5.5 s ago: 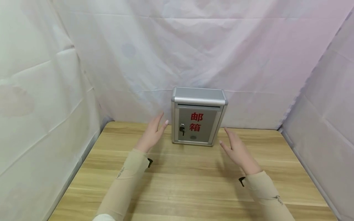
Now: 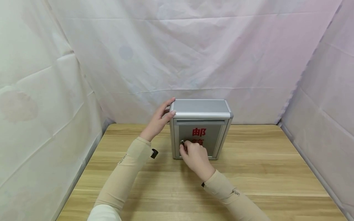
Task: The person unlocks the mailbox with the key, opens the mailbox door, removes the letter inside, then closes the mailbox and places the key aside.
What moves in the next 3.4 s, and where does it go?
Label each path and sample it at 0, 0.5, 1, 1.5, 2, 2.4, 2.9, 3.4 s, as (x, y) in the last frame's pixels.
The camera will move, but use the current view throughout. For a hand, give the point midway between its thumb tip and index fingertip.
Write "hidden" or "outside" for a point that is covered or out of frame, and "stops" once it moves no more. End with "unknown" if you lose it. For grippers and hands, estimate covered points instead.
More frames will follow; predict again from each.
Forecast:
bunch of black-headed keys: (184, 146) hidden hidden hidden hidden (207, 174) hidden hidden
right hand: (184, 151) (185, 147) (175, 130) (175, 132) (184, 147) (210, 158) (240, 157) (258, 148)

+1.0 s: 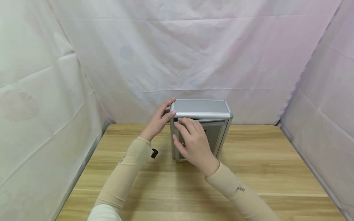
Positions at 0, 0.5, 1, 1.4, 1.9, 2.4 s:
right hand: (175, 130) (175, 132) (184, 147) (210, 158) (240, 157) (258, 148)

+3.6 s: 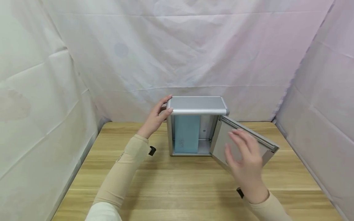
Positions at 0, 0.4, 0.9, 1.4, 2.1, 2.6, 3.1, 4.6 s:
light blue envelope: (187, 133) (187, 133) (187, 133) (186, 133) (185, 133) (188, 134) (192, 134) (200, 177)
right hand: (230, 139) (201, 137) (197, 133) (196, 132) (193, 136) (197, 134) (202, 133) (202, 183)

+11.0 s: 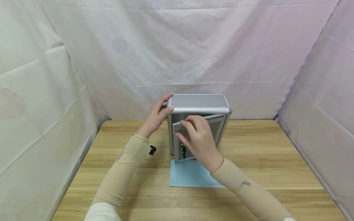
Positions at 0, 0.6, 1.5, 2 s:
bunch of black-headed keys: (184, 150) (184, 150) (184, 150) (182, 142)
right hand: (179, 129) (178, 121) (180, 127) (181, 140)

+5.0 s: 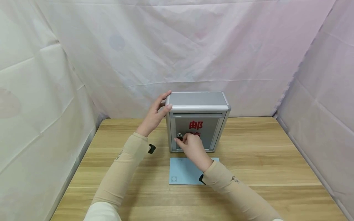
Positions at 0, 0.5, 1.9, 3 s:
bunch of black-headed keys: (180, 139) (181, 139) (188, 151) (224, 156)
right hand: (178, 144) (178, 141) (184, 152) (222, 157)

